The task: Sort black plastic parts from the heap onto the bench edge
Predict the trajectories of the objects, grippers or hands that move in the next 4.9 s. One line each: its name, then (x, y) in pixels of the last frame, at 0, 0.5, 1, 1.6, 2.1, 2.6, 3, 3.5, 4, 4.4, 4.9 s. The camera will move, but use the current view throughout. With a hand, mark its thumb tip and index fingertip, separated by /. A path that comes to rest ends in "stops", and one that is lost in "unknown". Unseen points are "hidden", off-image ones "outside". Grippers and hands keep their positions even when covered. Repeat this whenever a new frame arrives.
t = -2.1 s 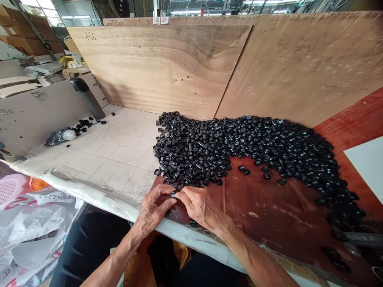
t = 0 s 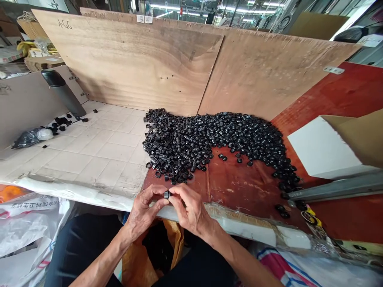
black plastic part: (167, 195) (166, 210) (172, 209) hidden hidden hidden hidden hidden hidden hidden hidden
left hand: (166, 199)/(167, 195) (164, 215)/(166, 210) (167, 213)/(175, 208) (164, 181)/(169, 176) (167, 183)/(164, 178) (169, 184)/(166, 176) (169, 184)/(167, 178) (169, 185)/(169, 179) (169, 184)/(167, 181) (167, 186)/(164, 182) (166, 184)/(163, 181)
right hand: (173, 197)/(169, 197) (170, 214)/(168, 212) (180, 211)/(178, 208) (177, 190)/(176, 192) (174, 181)/(169, 177) (174, 179)/(171, 178) (173, 180)/(170, 177) (174, 179)/(171, 181) (172, 181)/(176, 188) (171, 182)/(166, 183) (171, 181)/(166, 179)

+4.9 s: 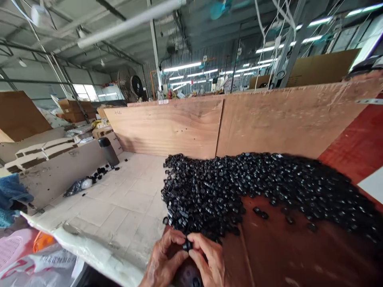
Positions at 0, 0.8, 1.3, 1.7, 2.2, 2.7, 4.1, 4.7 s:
black plastic part: (187, 246) (191, 242) (190, 243) (190, 244) (180, 269) (187, 282) stops
left hand: (186, 252)/(182, 246) (188, 253)/(187, 245) (186, 249)/(184, 242) (188, 252)/(186, 243) (189, 261)/(190, 270) (188, 246)/(191, 236) (192, 248)/(192, 237) (193, 249)/(192, 238)
right hand: (192, 248)/(186, 244) (193, 244)/(189, 234) (191, 250)/(198, 260) (195, 248)/(194, 251) (210, 240)/(216, 250) (210, 260)/(207, 262) (200, 241)/(197, 237) (199, 244)/(196, 242)

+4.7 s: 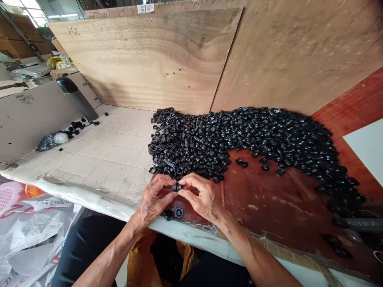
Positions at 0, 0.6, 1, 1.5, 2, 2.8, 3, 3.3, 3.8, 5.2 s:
black plastic part: (177, 187) (176, 187) (176, 184) (176, 186) (177, 187) (175, 186) (175, 186) (176, 188) (185, 229) hidden
left hand: (176, 193)/(176, 185) (175, 192)/(175, 184) (173, 190)/(172, 182) (175, 190)/(171, 191) (177, 193)/(176, 185) (176, 191)/(174, 185) (176, 190)/(174, 186) (177, 193)/(176, 188) (176, 190)/(170, 199) (177, 187)/(175, 176)
right hand: (182, 189)/(179, 188) (184, 188)/(180, 187) (183, 188)/(182, 185) (184, 188)/(182, 187) (182, 187)/(179, 183) (179, 189)/(183, 199) (178, 190)/(182, 199) (181, 190)/(180, 192) (186, 189)/(180, 186) (178, 189)/(179, 182)

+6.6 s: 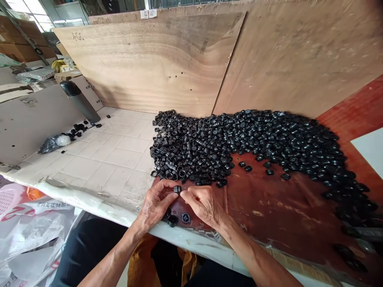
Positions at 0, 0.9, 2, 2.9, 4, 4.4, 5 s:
black plastic part: (178, 190) (180, 210) stops
black plastic part: hidden hidden hidden (179, 186) (178, 191) (180, 194) (178, 190)
left hand: (178, 193)/(178, 187) (175, 189)/(173, 195) (171, 191)/(175, 184) (177, 191)/(176, 187) (178, 195)/(178, 189) (181, 196)/(183, 191) (179, 194)/(179, 189)
right hand: (182, 191)/(191, 205) (191, 187)/(189, 187) (189, 191)/(185, 189) (184, 189)/(180, 185) (184, 189)/(178, 192) (182, 188)/(183, 179) (182, 189)/(179, 188)

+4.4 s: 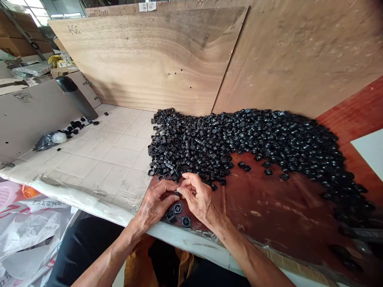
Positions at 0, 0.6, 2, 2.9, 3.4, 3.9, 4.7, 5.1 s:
black plastic part: (178, 194) (176, 190) (175, 190) (172, 205) stops
left hand: (178, 195)/(180, 191) (176, 194)/(176, 189) (175, 193)/(175, 188) (164, 183)/(164, 178) (174, 188)/(174, 183) (174, 185)/(178, 181) (173, 179)/(172, 173) (176, 183)/(174, 177)
right hand: (180, 188)/(180, 178) (179, 189)/(177, 188) (179, 191)/(178, 193) (203, 181)/(202, 182) (193, 185)/(191, 180) (189, 182)/(189, 181) (180, 180)/(179, 176) (177, 180)/(179, 179)

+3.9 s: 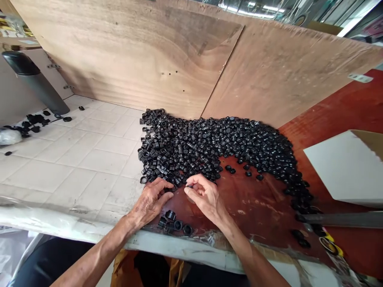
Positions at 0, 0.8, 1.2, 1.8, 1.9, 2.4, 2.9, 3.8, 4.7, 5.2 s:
orange sack: (147, 269) (147, 269) (147, 269) (147, 269) (147, 269) (147, 269) (147, 269) (147, 269) outside outside
left hand: (171, 193)/(174, 189) (172, 188)/(169, 181) (176, 192)/(172, 185) (175, 193)/(173, 189) (175, 193)/(172, 188) (172, 191)/(170, 184) (173, 194)/(175, 190) (165, 219)/(175, 215) (166, 281)/(162, 286) unknown
right hand: (186, 189)/(186, 188) (180, 188)/(178, 184) (176, 188)/(176, 187) (179, 189)/(177, 186) (180, 190)/(176, 188) (176, 193)/(181, 200) (178, 190)/(181, 199) (184, 218)/(187, 215) (176, 282)/(179, 277) unknown

